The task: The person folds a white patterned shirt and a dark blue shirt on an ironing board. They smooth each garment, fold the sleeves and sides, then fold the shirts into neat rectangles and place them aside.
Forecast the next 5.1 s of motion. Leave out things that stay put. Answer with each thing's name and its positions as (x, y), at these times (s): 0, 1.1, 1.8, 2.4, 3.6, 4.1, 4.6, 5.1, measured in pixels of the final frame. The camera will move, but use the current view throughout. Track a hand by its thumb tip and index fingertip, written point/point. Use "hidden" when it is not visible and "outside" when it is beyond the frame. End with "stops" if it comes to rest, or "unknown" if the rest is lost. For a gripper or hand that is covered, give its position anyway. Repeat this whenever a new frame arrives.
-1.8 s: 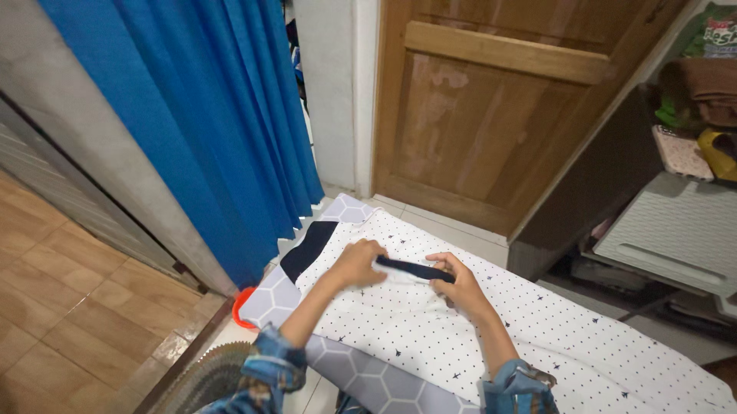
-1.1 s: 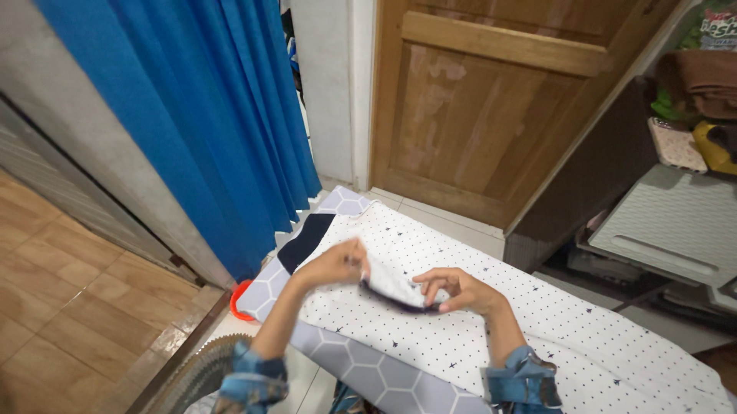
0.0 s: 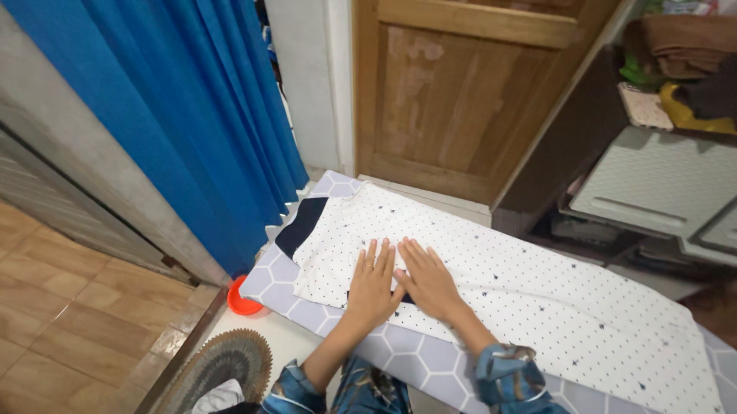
white dotted polo shirt with navy collar: (484, 293) (473, 284) (474, 310) (453, 315) (451, 308) (440, 294) (459, 303) (467, 307)
left hand: (404, 282)/(392, 246) (338, 297)/(377, 279) (418, 283)/(414, 268) (381, 235)/(368, 215) (486, 217)/(481, 212) (560, 299)/(563, 267) (510, 246)/(500, 225) (525, 260)/(531, 237)
right hand: (396, 274)/(401, 245) (675, 382)/(727, 388) (587, 337)/(624, 308) (657, 287)/(661, 269) (688, 289)/(695, 299) (679, 284)/(697, 295) (536, 328)/(539, 293) (653, 305)/(668, 290)

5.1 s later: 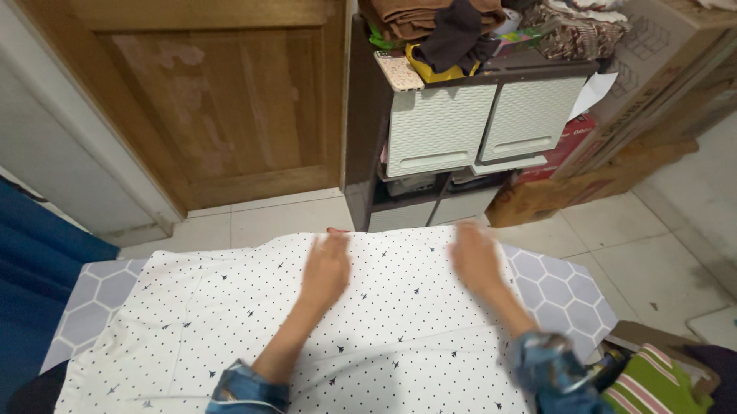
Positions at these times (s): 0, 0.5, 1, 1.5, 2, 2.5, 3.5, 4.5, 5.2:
white dotted polo shirt with navy collar: (317, 334) (316, 343) (293, 337) (256, 334) (282, 327) (318, 332) (317, 364) (312, 357) (298, 352)
left hand: (350, 258)/(346, 234) (293, 304)/(290, 273) (78, 324)/(78, 340) (48, 352)/(49, 365) (58, 347)/(46, 352) (179, 255)/(151, 267) (108, 326)/(116, 318) (303, 363)/(319, 349) (298, 374)/(313, 366)
right hand: (453, 246)/(459, 228) (399, 288)/(396, 257) (281, 333)/(269, 303) (150, 307)/(129, 283) (207, 259)/(204, 232) (431, 219)/(441, 228) (502, 276)/(505, 265) (495, 287)/(496, 279) (492, 258)/(502, 265)

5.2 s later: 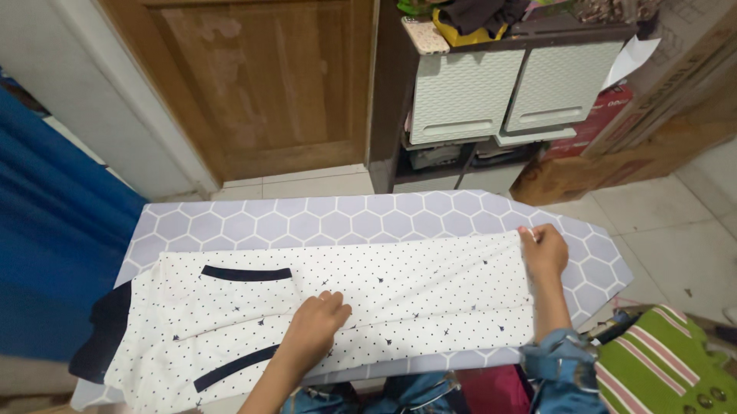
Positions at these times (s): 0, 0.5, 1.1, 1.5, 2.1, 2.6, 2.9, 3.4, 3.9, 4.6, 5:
white dotted polo shirt with navy collar: (328, 305) (333, 306) (330, 298) (328, 296) (337, 297) (347, 297) (332, 305) (349, 299) (308, 315) (334, 301) (327, 306)
left hand: (328, 320)/(343, 314) (384, 320)/(399, 304) (402, 328)/(406, 319) (420, 285)/(428, 278) (449, 307)/(445, 259) (438, 302)/(418, 253) (439, 300)/(399, 247) (229, 297)/(194, 277) (229, 274)/(206, 253) (221, 267)/(189, 253) (378, 280)/(355, 249)
right hand: (521, 230)/(531, 238) (539, 269)/(557, 277) (515, 225)/(527, 231) (534, 285)/(554, 297) (543, 299)/(557, 307) (423, 287)/(418, 256) (478, 259)/(498, 227) (382, 261)/(388, 232) (245, 290)/(237, 262) (343, 231)/(330, 225) (513, 271)/(547, 259)

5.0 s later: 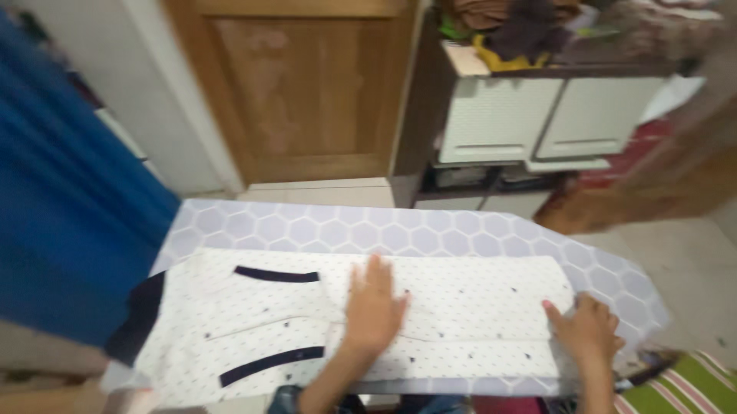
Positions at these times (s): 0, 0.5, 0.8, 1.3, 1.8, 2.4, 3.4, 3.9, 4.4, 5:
white dotted polo shirt with navy collar: (351, 316) (361, 318) (333, 313) (335, 306) (339, 312) (330, 310) (313, 318) (288, 318) (270, 325) (262, 325)
left hand: (406, 297)/(386, 264) (523, 380)/(522, 336) (444, 285)/(447, 269) (468, 331)/(451, 274) (465, 313)/(443, 279) (413, 287)/(412, 277) (461, 303)/(440, 294) (350, 292)/(368, 287) (205, 312)/(207, 290) (254, 285)/(232, 262)
right hand: (544, 305)/(581, 298) (556, 311)/(571, 300) (472, 313)/(490, 274) (496, 294)/(501, 268) (478, 300)/(484, 270) (440, 316)/(444, 277) (470, 344)/(486, 315) (432, 337)/(435, 310) (401, 305)/(403, 280) (269, 319)/(284, 277)

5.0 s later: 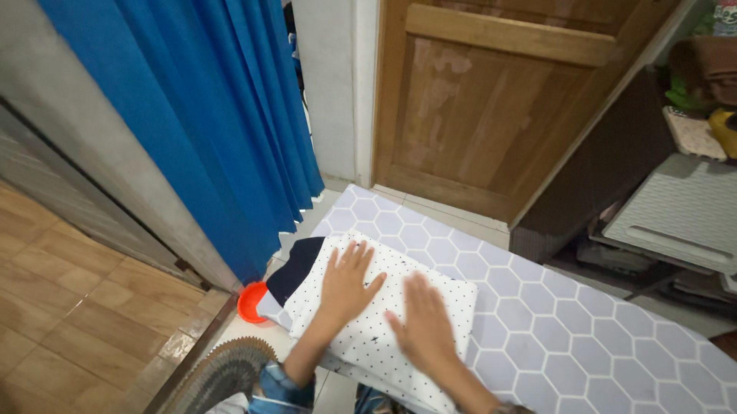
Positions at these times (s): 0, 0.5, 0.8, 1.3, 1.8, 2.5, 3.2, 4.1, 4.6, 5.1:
white dotted polo shirt with navy collar: (380, 316) (383, 317) (380, 312) (463, 313) (479, 313) (473, 315) (482, 317) (475, 325) (470, 311) (596, 409)
left hand: (384, 276)/(370, 248) (366, 294)/(349, 264) (374, 325)/(343, 289) (392, 253)/(433, 250) (409, 274)/(413, 263) (405, 320)/(383, 286) (471, 317)/(453, 276) (420, 344)/(408, 315) (437, 300)/(423, 281) (580, 369)/(575, 300)
right hand: (389, 314)/(411, 280) (437, 354)/(462, 320) (441, 328)/(453, 312) (507, 368)/(467, 347) outside/(469, 375) (397, 253)/(410, 224) (490, 315)/(490, 284) (505, 399)/(538, 357) (503, 292)/(505, 282) outside/(652, 392)

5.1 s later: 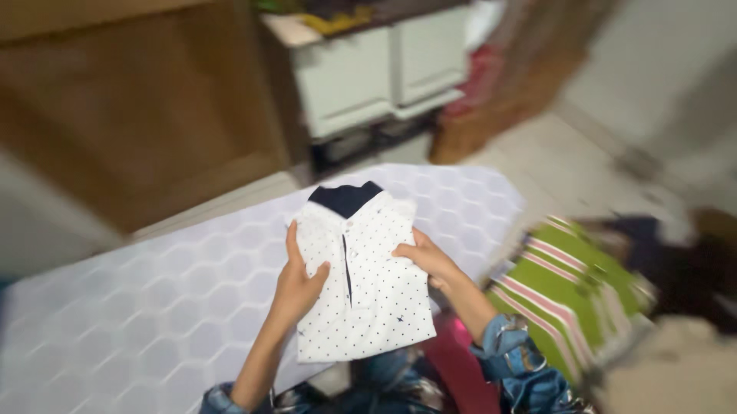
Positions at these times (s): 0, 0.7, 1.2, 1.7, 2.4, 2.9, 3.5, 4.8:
white dotted polo shirt with navy collar: (359, 276) (574, 298) (577, 291) (576, 293) hidden hidden hidden hidden
left hand: (325, 265)/(290, 222) (556, 262)/(543, 223) (562, 306)/(577, 270) (555, 382)/(571, 331) (179, 384)/(129, 379) outside outside (121, 321)/(116, 311)
right hand: (395, 252)/(388, 232) (618, 318)/(634, 301) (607, 303)/(680, 288) (577, 292)/(606, 263) (210, 386)/(182, 344) outside outside (138, 344)/(130, 315)

